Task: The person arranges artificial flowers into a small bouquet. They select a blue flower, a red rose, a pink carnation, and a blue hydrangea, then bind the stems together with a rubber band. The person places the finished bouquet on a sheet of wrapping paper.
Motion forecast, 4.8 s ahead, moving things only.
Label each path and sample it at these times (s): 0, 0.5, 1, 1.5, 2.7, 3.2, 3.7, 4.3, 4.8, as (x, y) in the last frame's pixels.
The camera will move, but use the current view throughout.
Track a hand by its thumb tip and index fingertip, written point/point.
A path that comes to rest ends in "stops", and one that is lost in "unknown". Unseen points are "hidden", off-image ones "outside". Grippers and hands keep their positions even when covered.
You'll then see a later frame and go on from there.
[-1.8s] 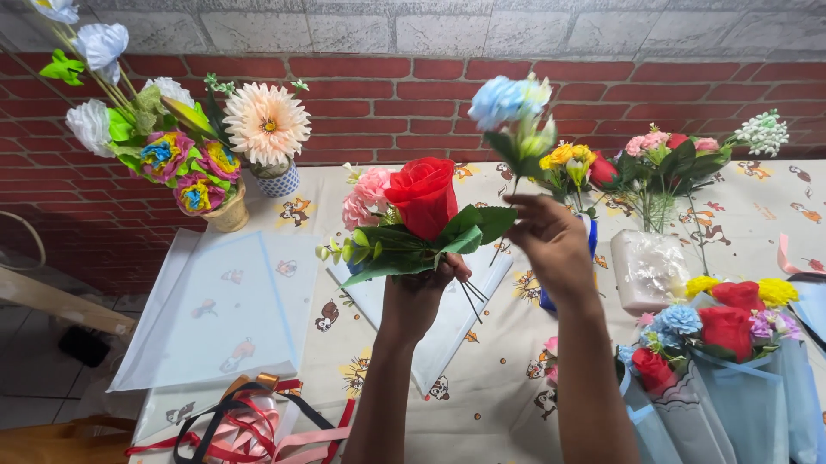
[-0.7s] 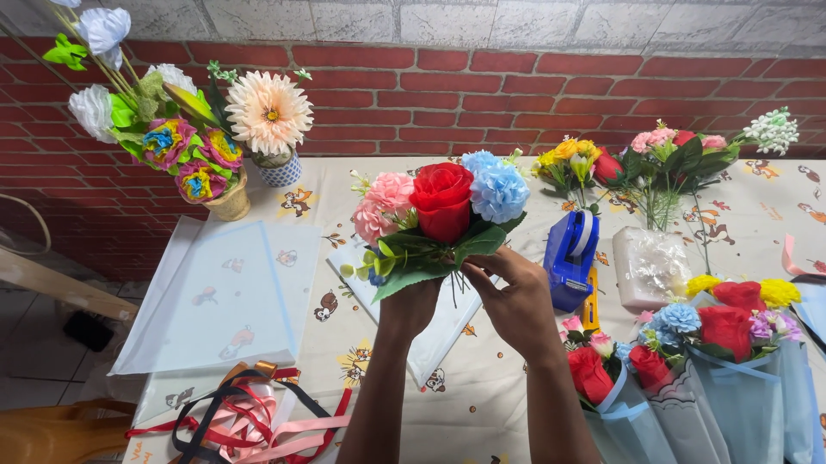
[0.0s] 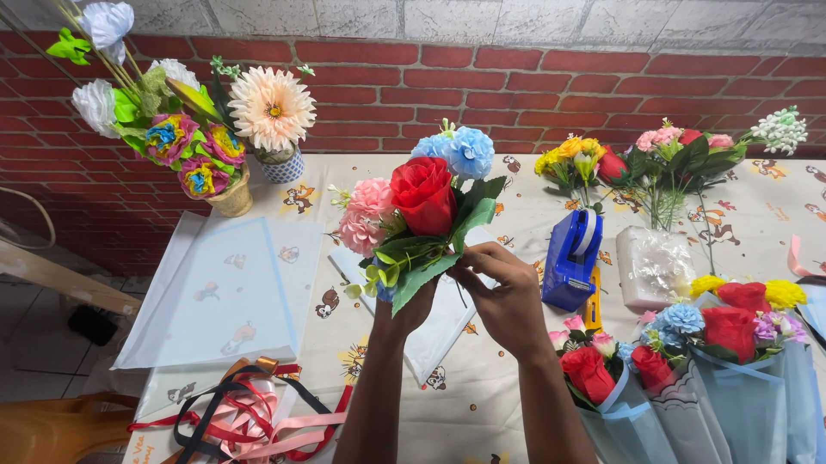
small bouquet with red rose and pink carnations: (421, 226) (441, 231) (437, 240) (425, 238) (424, 214) (475, 196) (478, 190) (462, 169) (476, 166)
light blue flower sprig: (462, 153) (494, 168) (499, 189) (485, 194) (470, 150) (481, 125) (445, 137) (400, 139) (406, 134)
left hand: (460, 256)/(457, 262) (460, 257)/(457, 262) (458, 257)/(453, 261) (458, 260)/(453, 262) (441, 254)/(444, 247) (456, 259)/(464, 264) (469, 254)/(481, 262) (456, 241)/(473, 238) (471, 241)/(490, 256)
right hand: (452, 268)/(443, 255) (464, 272)/(468, 270) (459, 271)/(454, 263) (463, 273)/(455, 254) (458, 271)/(441, 273) (460, 285)/(463, 299) (464, 272)/(461, 293) (469, 282)/(466, 301) (464, 278)/(459, 295)

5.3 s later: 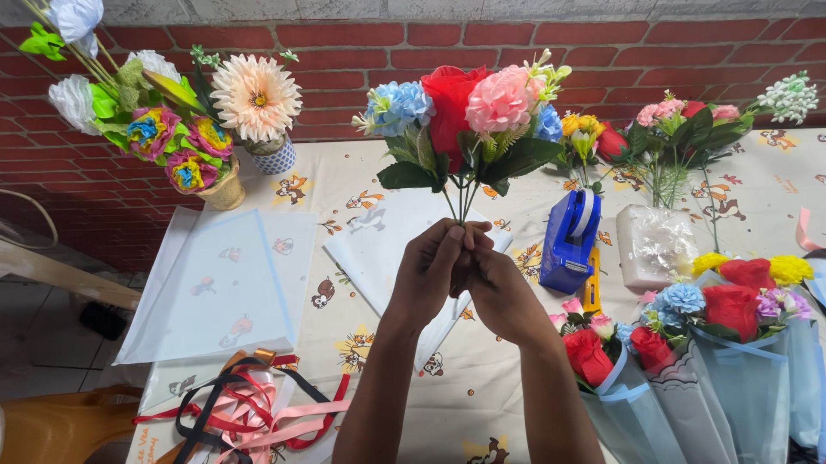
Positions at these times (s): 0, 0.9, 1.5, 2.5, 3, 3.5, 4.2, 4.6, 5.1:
small bouquet with red rose and pink carnations: (462, 139) (537, 161) (553, 164) (572, 163) (540, 154) (444, 194) (430, 198) stops
light blue flower sprig: (398, 110) (509, 125) (537, 133) (561, 130) (530, 122) (418, 176) (402, 182) stops
left hand: (457, 227)/(470, 253) (494, 248)/(507, 254) (498, 247)/(511, 258) (504, 252)/(507, 259) (486, 242)/(506, 261) (442, 248)/(458, 258) (431, 252)/(443, 260) stops
right hand: (463, 266)/(444, 275) (497, 224)/(479, 224) (501, 219)/(485, 220) (506, 237)/(497, 237) (491, 243)/(484, 241) (444, 233)/(441, 232) (494, 219)/(497, 237) (594, 247)/(597, 254) (585, 244)/(585, 254)

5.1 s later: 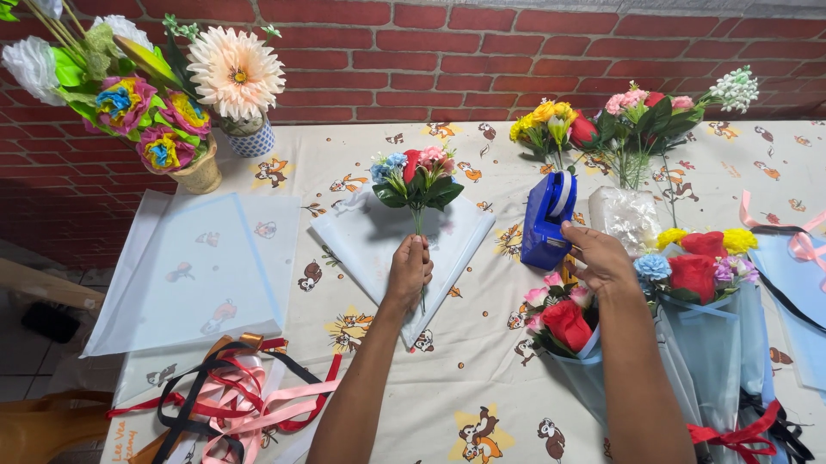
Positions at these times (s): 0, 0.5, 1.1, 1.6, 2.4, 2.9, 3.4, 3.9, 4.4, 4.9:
light blue flower sprig: (387, 168) (387, 168) (392, 168) (396, 170) (393, 171) (396, 169) (398, 171) (407, 170) (397, 171) (393, 170)
right hand: (561, 222)/(560, 232) (549, 257)/(551, 264) (486, 258)/(483, 254) (423, 230)/(423, 215) (420, 234)/(430, 219) (428, 230)/(450, 224) (422, 230)/(424, 238) (427, 230)/(423, 236) (441, 215)/(442, 210) (426, 233)/(434, 222)

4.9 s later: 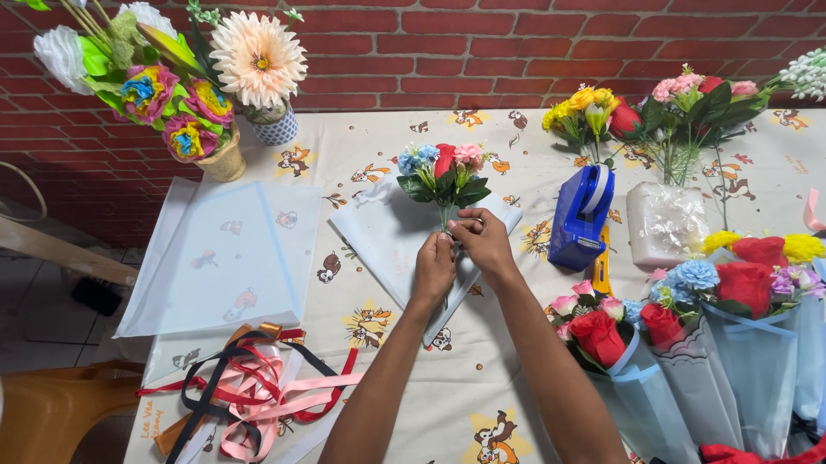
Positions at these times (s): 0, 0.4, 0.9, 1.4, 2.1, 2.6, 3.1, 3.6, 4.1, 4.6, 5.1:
right hand: (449, 227)/(458, 216) (447, 223)/(453, 216) (452, 228)/(455, 219) (459, 219)/(469, 210) (441, 224)/(460, 213) (442, 224)/(465, 212) (452, 213)/(467, 211) (444, 228)/(452, 228) (437, 229)/(438, 231) (435, 229)/(433, 235) (442, 223)/(454, 215)

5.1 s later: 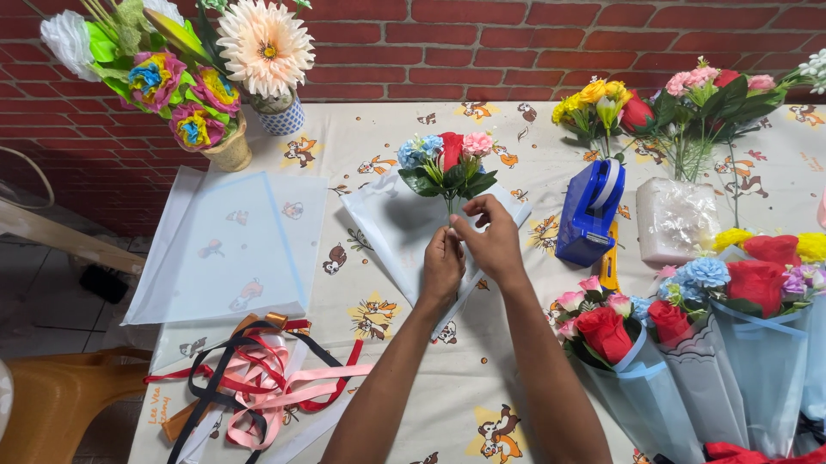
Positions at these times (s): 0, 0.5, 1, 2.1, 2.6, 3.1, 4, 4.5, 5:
small bouquet with red rose and pink carnations: (448, 168) (450, 167) (476, 171) (440, 167) (442, 165) (446, 165) (442, 165) (454, 165) (455, 167)
light blue flower sprig: (418, 151) (420, 151) (446, 150) (408, 154) (410, 150) (417, 147) (413, 149) (427, 146) (426, 147)
left hand: (450, 229)/(463, 239) (453, 229)/(467, 236) (467, 231)/(474, 244) (446, 227)/(456, 239) (446, 226)/(458, 240) (449, 224)/(458, 238) (444, 224)/(455, 238) stops
right hand: (451, 218)/(464, 210) (463, 205)/(462, 204) (469, 221)/(461, 213) (455, 218)/(458, 212) (455, 217)/(459, 213) (459, 214)/(464, 211) (451, 224)/(454, 220) (453, 221)/(453, 221) (454, 224)/(447, 222)

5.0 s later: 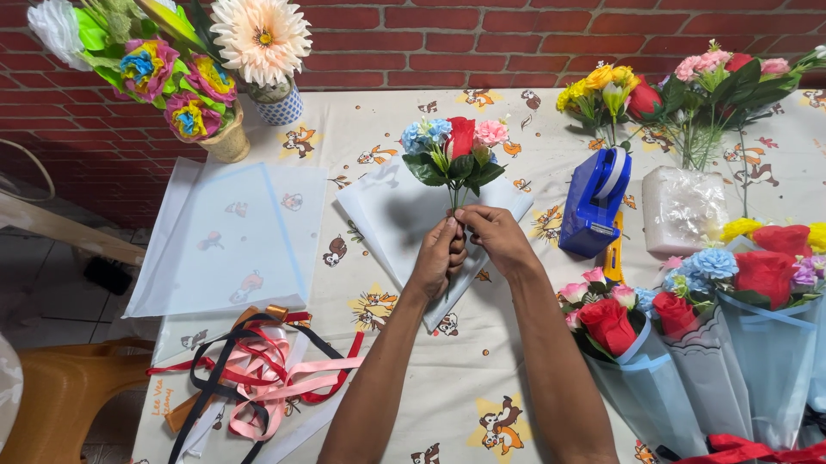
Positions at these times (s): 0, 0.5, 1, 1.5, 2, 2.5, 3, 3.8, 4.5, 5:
left hand: (439, 215)/(449, 229) (440, 216)/(450, 230) (455, 223)/(458, 230) (474, 231)/(469, 227) (466, 221)/(467, 223) (462, 222)/(466, 229) (456, 218)/(461, 230) (450, 216)/(457, 230) (458, 219)/(465, 234) (459, 221)/(468, 236)

